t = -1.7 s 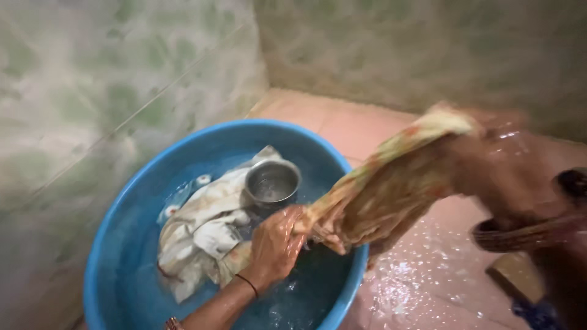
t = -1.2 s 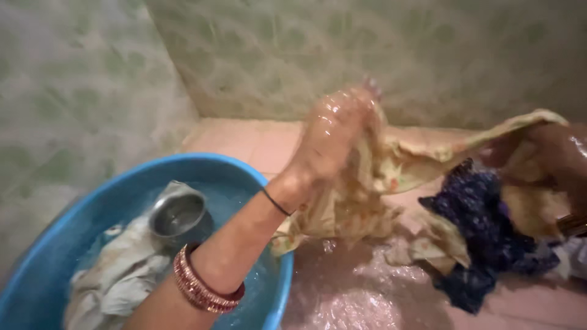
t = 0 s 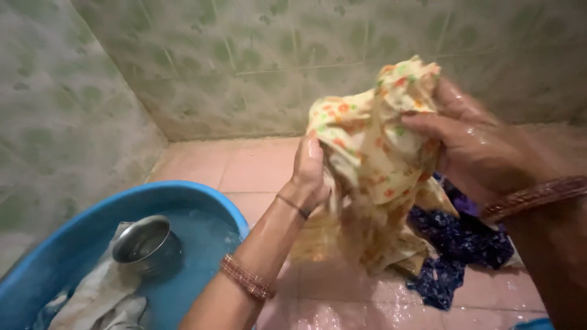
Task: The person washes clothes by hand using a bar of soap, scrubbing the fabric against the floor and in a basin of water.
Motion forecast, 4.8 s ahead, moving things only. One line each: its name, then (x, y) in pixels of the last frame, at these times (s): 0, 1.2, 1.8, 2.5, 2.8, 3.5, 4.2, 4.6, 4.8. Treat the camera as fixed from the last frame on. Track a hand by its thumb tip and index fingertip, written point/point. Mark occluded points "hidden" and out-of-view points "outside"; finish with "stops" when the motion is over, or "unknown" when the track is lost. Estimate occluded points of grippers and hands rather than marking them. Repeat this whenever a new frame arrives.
cream floral garment: (376, 156) (346, 223) (334, 205) (353, 176) (362, 126) (342, 238) (327, 241) (325, 234) (321, 234)
brown bar of soap: (411, 258) (411, 258) (411, 258) (411, 258) (411, 258) (398, 255) (373, 245) (350, 263) (347, 260)
left hand: (324, 133)/(341, 122) (336, 177)/(334, 193) (283, 110)/(298, 116) (341, 47)/(339, 62) outside/(360, 5) (366, 294)/(356, 259) (351, 310)/(341, 305) (357, 324)/(350, 313) (359, 324)/(352, 314)
right hand: (410, 123)/(403, 86) (381, 218)/(371, 207) (415, 172)/(413, 190) (385, 68)/(374, 71) outside/(439, 24) (386, 264)/(385, 246) (357, 237)/(360, 232) (333, 278)/(325, 255) (334, 246)/(339, 232)

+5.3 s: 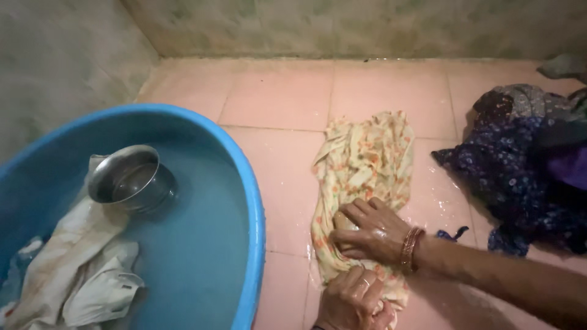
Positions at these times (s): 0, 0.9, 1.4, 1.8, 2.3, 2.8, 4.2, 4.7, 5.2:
cream floral garment: (361, 188) (365, 207) (369, 204) (371, 206) (364, 244) (372, 245) (380, 240) (389, 251) (400, 226)
brown bar of soap: (348, 225) (396, 183) (422, 161) (369, 238) hidden hidden (374, 167) (363, 207) (352, 248)
left hand: (387, 301)/(379, 288) (385, 298)/(374, 285) (392, 299)/(379, 286) (371, 249)/(335, 216) (389, 305)/(377, 305) (386, 298)/(365, 275) (404, 296)/(327, 252) (404, 293)/(327, 251) (400, 296)/(330, 247)
right hand: (341, 251)/(333, 237) (356, 179)/(361, 172) (397, 177)/(402, 166) (368, 269)/(358, 251) (360, 210)/(363, 198) (385, 179)/(398, 172) (354, 186)/(359, 166) (341, 215)/(346, 199) (348, 250)/(342, 237)

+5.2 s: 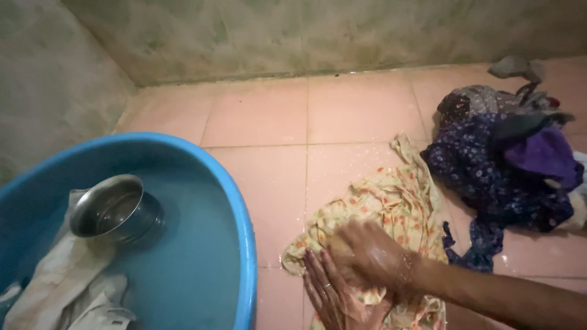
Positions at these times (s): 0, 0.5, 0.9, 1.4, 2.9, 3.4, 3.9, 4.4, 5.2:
cream floral garment: (385, 220) (392, 232) (415, 253) (385, 230) (383, 197) (394, 202) (397, 227) (405, 238) (381, 259)
brown bar of soap: (342, 248) (393, 277) (484, 255) (446, 245) (365, 236) (401, 257) (438, 278) (483, 244) (429, 238)
left hand: (394, 290)/(320, 249) (414, 298)/(356, 231) (409, 216)/(395, 206) (406, 296)/(391, 289) (393, 261)/(364, 213) (371, 233)/(335, 207) (408, 224)/(408, 220) (401, 247)/(402, 243) (399, 237)/(383, 212)
right hand: (339, 251)/(332, 239) (392, 291)/(383, 258) (464, 263)/(486, 233) (417, 244)/(442, 223) (349, 266)/(345, 235) (361, 254)/(357, 225) (415, 282)/(448, 260) (461, 257)/(493, 228) (403, 255)/(431, 220)

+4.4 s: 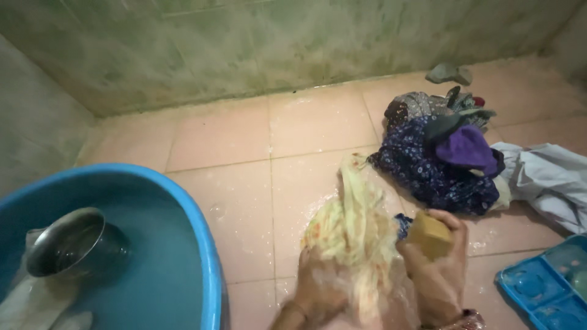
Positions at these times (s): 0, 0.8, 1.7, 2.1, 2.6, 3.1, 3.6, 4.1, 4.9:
cream floral garment: (356, 238) (334, 261) (334, 249) (338, 251) (352, 250) (341, 223) (338, 258) (341, 236) (358, 229)
brown bar of soap: (429, 236) (384, 236) (338, 206) (336, 184) (376, 276) (420, 195) (363, 235) (422, 203) (422, 203)
left hand: (352, 248)/(355, 244) (352, 238)/(337, 217) (351, 271)/(314, 236) (350, 285)/(295, 219) (366, 225)/(349, 200) (366, 255)/(346, 260) (341, 232)/(326, 212) (338, 239)/(331, 230) (359, 231)/(339, 209)
right hand: (407, 250)/(433, 220) (358, 255)/(382, 219) (324, 217)/(333, 204) (323, 198)/(332, 175) (353, 289)/(373, 257) (391, 216)/(419, 181) (362, 245)/(357, 218) (375, 222)/(378, 203) (344, 242)/(354, 236)

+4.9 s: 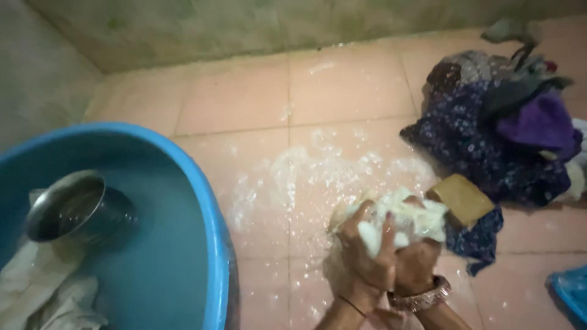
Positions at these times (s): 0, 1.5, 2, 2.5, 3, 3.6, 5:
cream floral garment: (390, 223) (365, 234) (557, 31) (511, 61) (505, 103) stops
stained white garment: (41, 286) (41, 286) (41, 286) (41, 286) (41, 286) outside (99, 329)
left hand: (389, 225)/(367, 198) (350, 237)/(344, 234) (493, 97)/(477, 57) (467, 161)/(469, 105) (184, 261)/(160, 216) outside outside
right hand: (367, 232)/(379, 227) (378, 241)/(390, 223) (528, 81)/(558, 40) (463, 111)/(481, 65) (154, 244)/(149, 195) outside outside

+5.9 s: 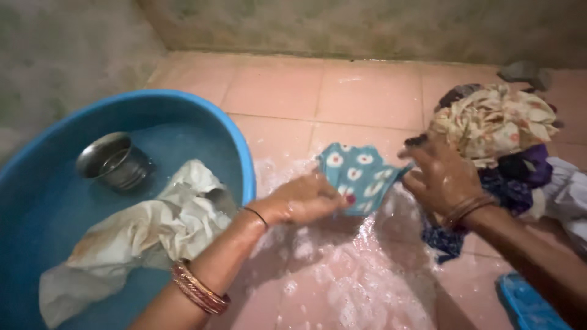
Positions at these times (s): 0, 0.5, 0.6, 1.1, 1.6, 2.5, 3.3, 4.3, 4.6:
brown bar of soap: hidden (418, 200) (407, 193) (369, 204) (330, 215) (377, 193) (432, 166) (325, 204) hidden
blue daisy-print cloth: (360, 177) (358, 187) (357, 186) (348, 198) (354, 200) (344, 223) (373, 165) (345, 180) (331, 201)
left hand: (340, 202)/(331, 202) (342, 240)/(347, 229) (336, 234)/(346, 228) (333, 240)/(337, 235) (322, 263)/(324, 258) (323, 270)/(321, 263) (388, 199)/(408, 170) (334, 252)/(323, 255) (335, 246)/(327, 248)
right hand: (407, 175)/(402, 156) (411, 216)/(418, 187) (396, 212)/(407, 187) (338, 168)/(340, 152) (335, 214)/(322, 196) (365, 212)/(371, 203) (403, 176)/(412, 167) (324, 210)/(316, 196) (341, 183)/(345, 167)

